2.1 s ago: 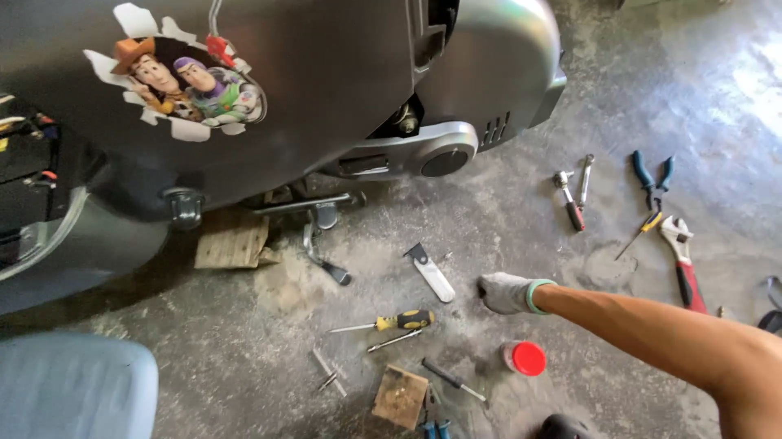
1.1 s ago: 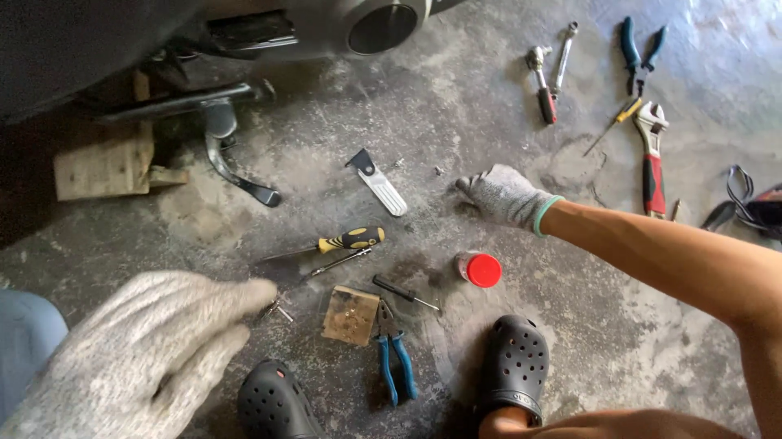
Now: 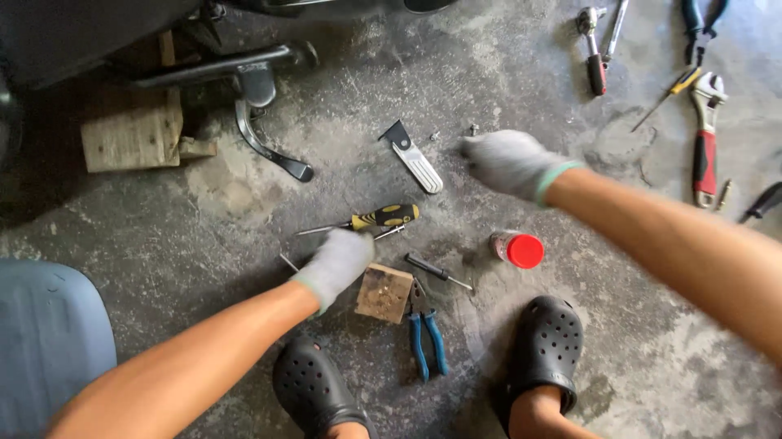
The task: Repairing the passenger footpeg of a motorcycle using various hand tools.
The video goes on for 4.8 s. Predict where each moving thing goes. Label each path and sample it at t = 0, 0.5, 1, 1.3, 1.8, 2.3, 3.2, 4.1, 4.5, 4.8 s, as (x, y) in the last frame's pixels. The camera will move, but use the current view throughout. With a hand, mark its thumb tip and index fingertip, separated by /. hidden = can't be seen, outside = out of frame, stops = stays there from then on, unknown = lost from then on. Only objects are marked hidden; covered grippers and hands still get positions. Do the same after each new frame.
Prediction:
silver footpeg with black bracket: (413, 159) (415, 147) (407, 184) (378, 203) (379, 197) (381, 183) (384, 181) (382, 202) (358, 174) (351, 143)
chrome socket extension bar: (381, 234) (361, 201) (383, 183) (398, 171) (385, 155) (340, 159) (327, 150) (408, 147) (446, 145) (385, 148)
small silver bolt: (435, 135) (435, 135) (435, 135) (435, 135) hidden hidden (400, 139) (410, 155) (387, 124) (382, 92)
left hand: (353, 249)/(355, 246) (365, 233)/(372, 228) (390, 182)/(404, 195) (392, 197)/(404, 200) (399, 206)/(395, 207) (401, 204)/(362, 179) (413, 208)/(372, 170) (399, 209)/(380, 183) (380, 191)/(362, 169) (364, 165)/(342, 147)
right hand: (466, 165)/(475, 158) (407, 169)/(431, 153) (394, 208)/(420, 193) (444, 197)/(445, 188) (458, 130)/(463, 126) (386, 176)/(397, 155) (403, 151)/(420, 125) (364, 170)/(332, 179) (456, 162)/(421, 156) (396, 179)/(387, 164)

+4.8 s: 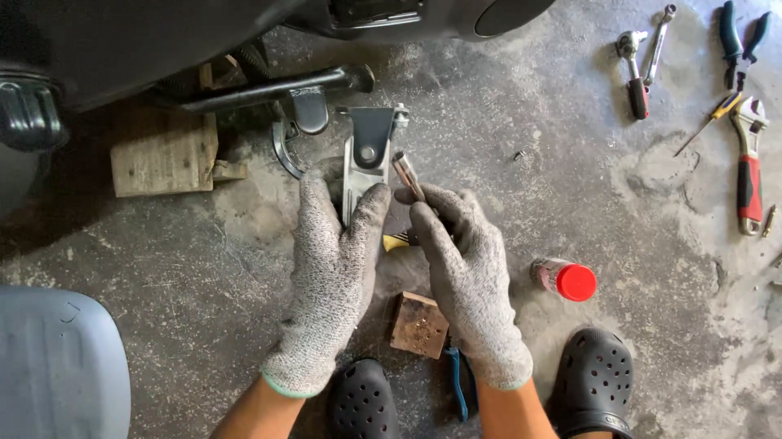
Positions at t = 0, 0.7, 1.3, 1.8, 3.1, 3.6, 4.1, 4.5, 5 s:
silver footpeg with black bracket: (367, 171) (376, 184) (375, 181) (384, 94) (390, 101) (384, 91) (391, 112) (400, 107) (417, 122)
chrome socket extension bar: (415, 189) (409, 202) (414, 190) (419, 101) (418, 76) (410, 70) (440, 119) (438, 99) (454, 112)
small silver bolt: (402, 116) (410, 125) (409, 120) (411, 27) (403, 25) (402, 24) hidden hidden hidden
left hand: (382, 195)/(357, 174) (389, 206)/(365, 182) (386, 203)/(367, 179) (386, 127)/(360, 97) (386, 114)/(360, 88) (372, 101)/(363, 75) (384, 105)/(372, 89) (403, 244)/(418, 254) (453, 172)/(480, 174)
right hand: (418, 210)/(406, 192) (405, 216)/(404, 193) (406, 199)/(406, 183) (412, 107)/(413, 103) (421, 73)/(409, 94) (398, 66)/(403, 84) (431, 62)/(410, 91) (435, 48)/(414, 79) (455, 59)/(428, 95)

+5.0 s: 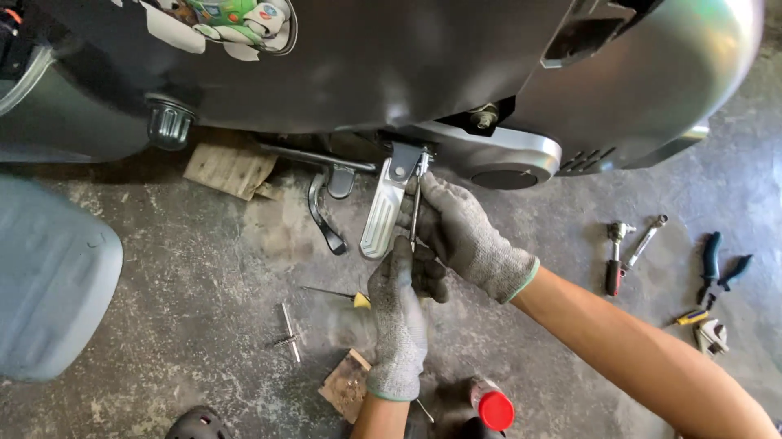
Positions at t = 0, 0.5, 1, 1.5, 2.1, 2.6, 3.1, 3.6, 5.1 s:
silver footpeg with black bracket: (389, 201) (380, 204) (370, 201) (372, 200) (377, 202) (383, 199) (377, 199) (372, 198) (387, 195)
chrome socket extension bar: (417, 205) (407, 204) (394, 199) (400, 200) (406, 199) (400, 198) (402, 196) (412, 193) (411, 202)
left hand: (398, 245)/(423, 256) (405, 252)/(400, 246) (380, 249)/(397, 254) (403, 250)/(411, 253) (395, 235)/(400, 243) (387, 231)/(407, 247) (390, 216)/(407, 222) (416, 219)/(417, 221) (427, 226)/(416, 219)
right hand: (427, 171)/(405, 187) (399, 178)/(387, 182) (390, 180)/(377, 180) (392, 176)/(376, 180) (397, 168)/(383, 177) (416, 160)/(393, 163) (402, 190)/(385, 186) (391, 207)/(378, 188) (411, 180)/(397, 195)

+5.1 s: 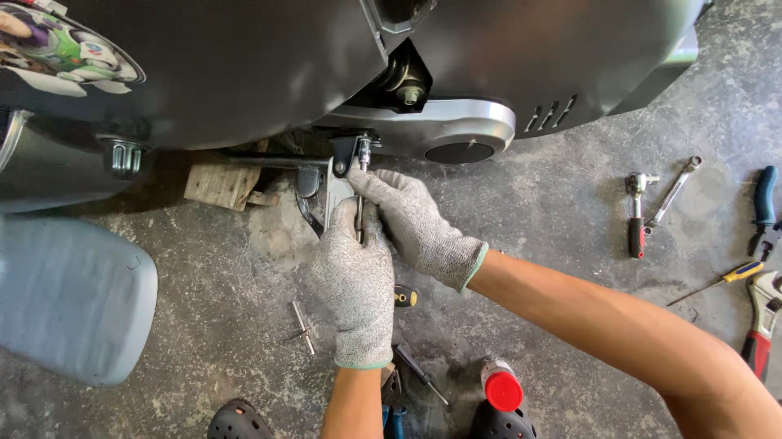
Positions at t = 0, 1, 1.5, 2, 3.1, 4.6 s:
silver footpeg with black bracket: (338, 189) (333, 197) (335, 196) (337, 198) (350, 185) (366, 181)
chrome socket extension bar: (360, 193) (368, 194) (367, 193) (370, 195) (376, 186) (376, 185)
left hand: (374, 215)/(366, 209) (360, 224)/(384, 240) (348, 231)/(384, 257) (358, 231)/(385, 247) (389, 225)/(386, 236) (379, 218)/(405, 233)
right hand: (358, 171)/(351, 188) (362, 165)/(353, 189) (366, 165)/(353, 185) (363, 167)/(354, 190) (370, 157)/(361, 178) (375, 153)/(367, 186)

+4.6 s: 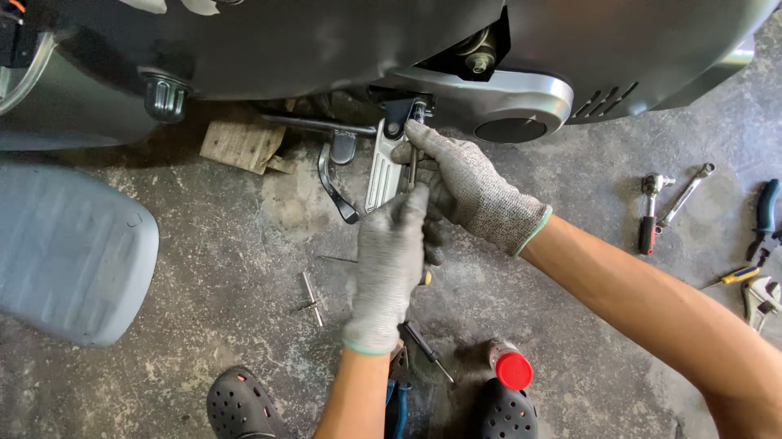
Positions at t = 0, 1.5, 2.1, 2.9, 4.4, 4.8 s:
silver footpeg with black bracket: (387, 161) (394, 158) (394, 158) (429, 145) (420, 147) (419, 150)
chrome socket extension bar: (414, 159) (439, 240) (407, 252) (380, 216) stops
small silver bolt: hidden (519, 242) (449, 228) (364, 211) (391, 92) (404, 98)
left hand: (419, 191)/(438, 211) (428, 252)/(426, 258) (432, 262)/(422, 244) (356, 217)/(351, 207) (375, 105)/(372, 91) (380, 113)/(377, 97)
right hand: (416, 126)/(403, 159) (495, 228)/(505, 226) (470, 240)/(468, 249) (406, 109)/(392, 126) (407, 107)/(382, 123) (403, 115)/(384, 133)

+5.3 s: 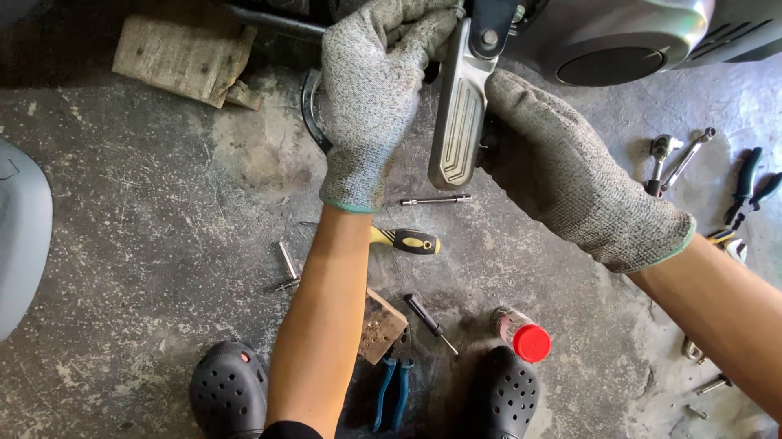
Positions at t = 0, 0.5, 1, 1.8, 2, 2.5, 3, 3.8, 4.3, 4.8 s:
silver footpeg with black bracket: (464, 98) (465, 93) (469, 93) (496, 84) (500, 96) (491, 92) (499, 77) (492, 72) (486, 84) (484, 76)
chrome socket extension bar: (436, 200) (436, 200) (436, 200) (436, 200) (436, 200) (436, 200) (436, 200) (435, 206) (390, 171) (426, 109)
small silver bolt: (459, 7) (458, 2) (465, 2) (445, 17) (440, 21) (439, 21) (438, 21) (443, 29) stops
left hand: (448, 23)/outside (449, 6)/outside (451, 5)/outside (446, 17)/(429, 9) (432, 16)/(429, 7) (440, 21)/(436, 17) (436, 27)/(434, 22) (422, 221)/(411, 196) (389, 194)/(406, 187) (415, 133)/(437, 155)
right hand: (501, 85)/(463, 82) (505, 72)/(431, 106) (521, 61)/(428, 125) (513, 26)/(503, 126) (531, 49)/(476, 127) (506, 138)/(528, 75) (490, 128)/(529, 17) (494, 107)/(509, 15) (501, 118)/(507, 24) (498, 109)/(501, 21)

